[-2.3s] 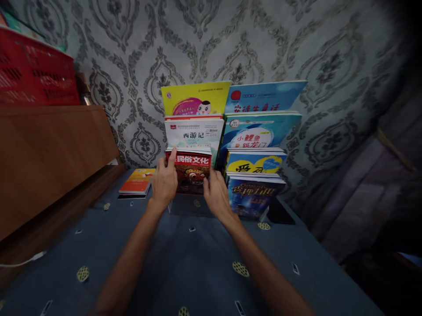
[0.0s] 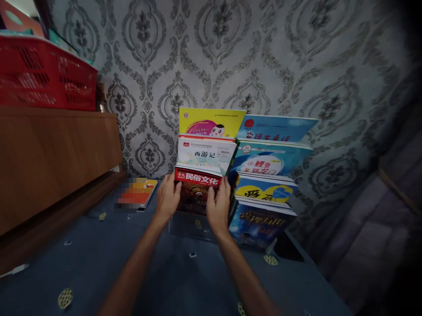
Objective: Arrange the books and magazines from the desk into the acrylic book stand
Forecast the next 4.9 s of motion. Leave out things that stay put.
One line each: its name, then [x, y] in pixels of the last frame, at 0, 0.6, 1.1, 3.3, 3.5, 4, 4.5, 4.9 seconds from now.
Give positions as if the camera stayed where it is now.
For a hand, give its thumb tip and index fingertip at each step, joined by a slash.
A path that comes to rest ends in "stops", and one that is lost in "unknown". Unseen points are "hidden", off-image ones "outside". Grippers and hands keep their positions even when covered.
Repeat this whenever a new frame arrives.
orange paperback book: [137, 192] [137, 192] [137, 192] [140, 194] [141, 195] [135, 237] [139, 269] [140, 269]
left hand: [179, 182]/[180, 175] [178, 183]/[179, 174] [179, 182]/[177, 162] [143, 200]/[140, 201] [139, 199]/[136, 199] [129, 219]/[128, 210] [131, 249]/[131, 238] [127, 220]/[139, 208]
right hand: [213, 187]/[219, 173] [213, 187]/[217, 174] [213, 189]/[225, 169] outside outside outside outside/[176, 314] [196, 315]/[178, 315]

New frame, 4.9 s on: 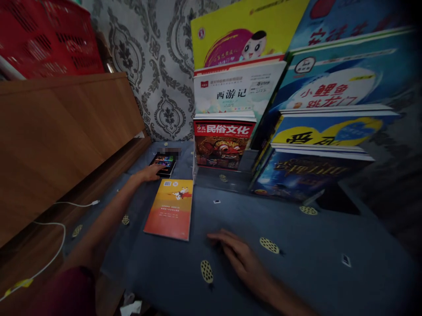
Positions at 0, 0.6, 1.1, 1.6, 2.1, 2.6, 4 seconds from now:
orange paperback book: [171, 208] [171, 208] [186, 241] [222, 244] [222, 244] [209, 234] [221, 238]
left hand: [159, 177]/[167, 167] [155, 179]/[163, 172] [175, 210]/[178, 199] [202, 212]/[208, 199] [202, 212]/[206, 197] [207, 206]/[218, 204] [239, 225]/[231, 223]
right hand: [221, 241]/[205, 239] [220, 240]/[206, 240] [207, 230]/[200, 214] [218, 224]/[207, 209] [235, 223]/[225, 207] [254, 221]/[243, 206] [281, 222]/[273, 199]

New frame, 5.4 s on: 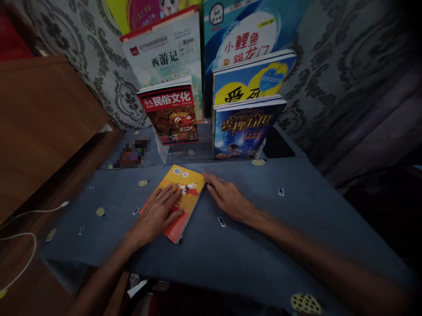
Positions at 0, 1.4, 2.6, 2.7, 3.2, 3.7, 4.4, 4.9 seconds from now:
orange paperback book: [174, 201] [168, 188] [167, 189] [167, 190] [167, 189] [170, 179] [176, 202] [178, 201]
left hand: [180, 209]/[183, 190] [174, 213]/[180, 203] [160, 178]/[157, 168] [159, 176]/[157, 167] [158, 183]/[160, 171] [149, 183]/[154, 172] [158, 191]/[168, 184] [157, 192]/[167, 182]
right hand: [206, 186]/[197, 175] [189, 204]/[175, 196] [176, 205]/[174, 193] [175, 203]/[172, 190] [176, 201]/[187, 165] [193, 177]/[183, 167] [178, 200]/[161, 192] [192, 180]/[185, 172]

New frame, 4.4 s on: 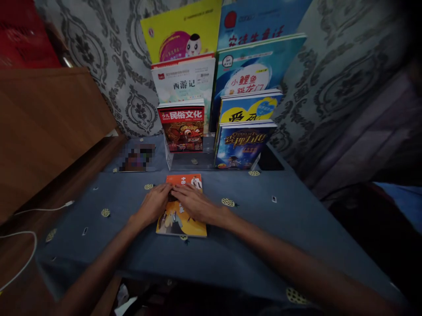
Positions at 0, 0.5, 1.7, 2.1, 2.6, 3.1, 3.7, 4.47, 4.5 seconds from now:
orange paperback book: [183, 205] [184, 205] [178, 193] [179, 194] [170, 211] [172, 210] [173, 211] [173, 200] [172, 199]
left hand: [165, 194]/[174, 188] [164, 195]/[174, 186] [167, 181]/[174, 177] [196, 185]/[188, 176] [193, 202]/[188, 197] [194, 197]/[187, 199] [194, 196]/[187, 199] [176, 233]/[182, 207] [178, 230]/[183, 204]
right hand: [185, 203]/[169, 195] [198, 186]/[191, 178] [195, 175]/[188, 171] [198, 176]/[190, 174] [208, 183]/[198, 177] [214, 181]/[206, 171] [209, 189]/[199, 177] [197, 186]/[191, 182] [196, 185]/[191, 181]

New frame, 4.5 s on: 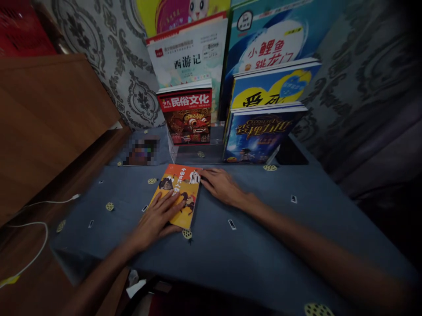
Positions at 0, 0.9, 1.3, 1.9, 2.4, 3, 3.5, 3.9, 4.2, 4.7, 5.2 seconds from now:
orange paperback book: [175, 196] [178, 187] stops
left hand: [180, 229]/[186, 202] [181, 210]/[187, 201] [183, 216]/[188, 202] [194, 180]/[198, 170] [184, 172]/[187, 166] [166, 174]/[169, 167] [165, 175]/[167, 167] [165, 175]/[167, 167] [165, 174]/[168, 167] [180, 206]/[177, 189] [177, 212]/[183, 197]
right hand: [201, 181]/[196, 177] [198, 197]/[186, 192] [198, 216]/[186, 212] [202, 228]/[187, 219] [201, 228]/[188, 219] [185, 180]/[187, 166] [185, 201]/[188, 172] [187, 221]/[188, 178] unknown

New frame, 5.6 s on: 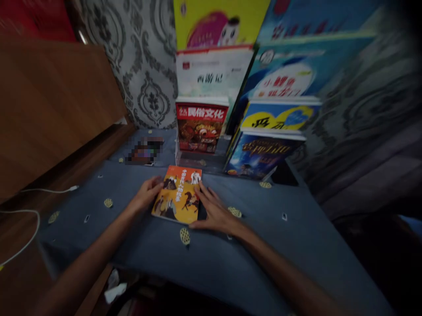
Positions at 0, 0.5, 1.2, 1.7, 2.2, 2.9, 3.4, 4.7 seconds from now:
orange paperback book: [178, 194] [186, 199] [195, 198] [196, 205] [192, 193] [198, 138] [196, 138] [198, 147]
left hand: [165, 181]/[164, 176] [173, 187]/[176, 186] [168, 200]/[174, 191] [169, 202]/[175, 187] [168, 192]/[173, 184] [178, 142]/[182, 130] [178, 141]/[181, 126] [181, 137]/[182, 135]
right hand: [189, 229]/[192, 185] [199, 204]/[196, 181] [207, 212]/[200, 195] [219, 213]/[209, 199] [218, 203]/[209, 197] [217, 147]/[214, 138] [214, 146]/[211, 137] [216, 148]/[218, 136]

